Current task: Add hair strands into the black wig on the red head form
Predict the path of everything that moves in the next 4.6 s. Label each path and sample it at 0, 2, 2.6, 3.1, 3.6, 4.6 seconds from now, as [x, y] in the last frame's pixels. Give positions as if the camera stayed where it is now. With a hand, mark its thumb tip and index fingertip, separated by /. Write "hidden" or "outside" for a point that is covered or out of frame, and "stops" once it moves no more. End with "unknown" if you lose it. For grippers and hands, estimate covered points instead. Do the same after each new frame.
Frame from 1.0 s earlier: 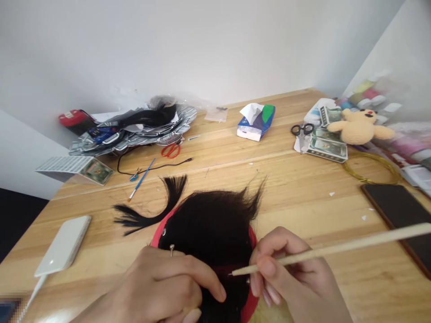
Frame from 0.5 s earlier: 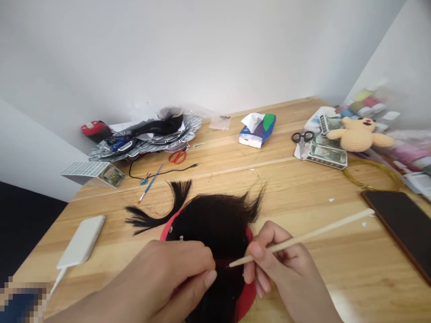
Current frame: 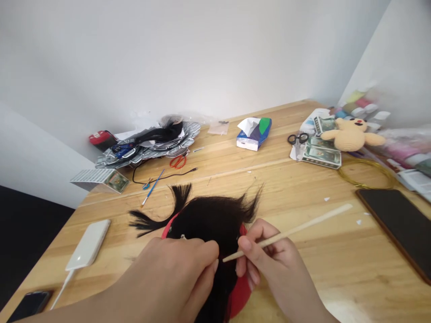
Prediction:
wooden-handled ventilating hook: [288, 232] hidden hidden [292, 242] [301, 248] [275, 226]

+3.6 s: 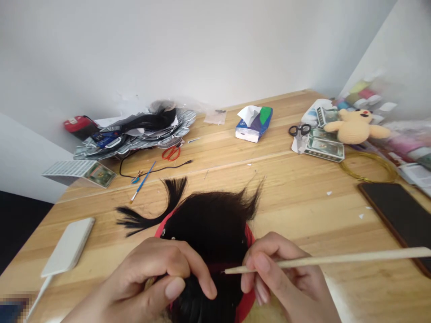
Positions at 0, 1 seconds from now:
wooden-handled ventilating hook: [327, 259] [290, 230]
left hand: [195, 283]/[185, 307] [197, 285]/[196, 312]
right hand: [252, 250]/[248, 275] [238, 223]/[253, 263]

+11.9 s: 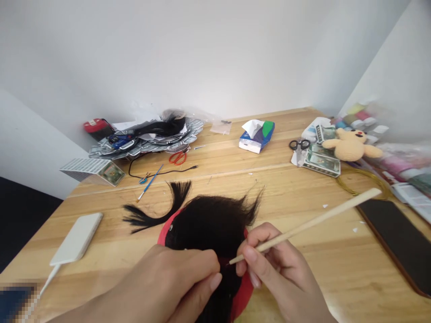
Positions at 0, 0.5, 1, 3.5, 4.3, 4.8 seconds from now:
wooden-handled ventilating hook: [304, 226] [304, 227] [289, 223] [306, 240] [316, 249] [294, 235]
small folded bunch of black hair strands: hidden hidden [139, 263] hidden [192, 270] [194, 272]
left hand: [216, 267]/[204, 302] [203, 267]/[203, 295] [204, 275]/[211, 292] unknown
right hand: [243, 242]/[243, 255] [244, 242]/[242, 256] [248, 236]/[246, 251] [248, 245]/[253, 265] [246, 247]/[248, 269] [250, 239]/[253, 267]

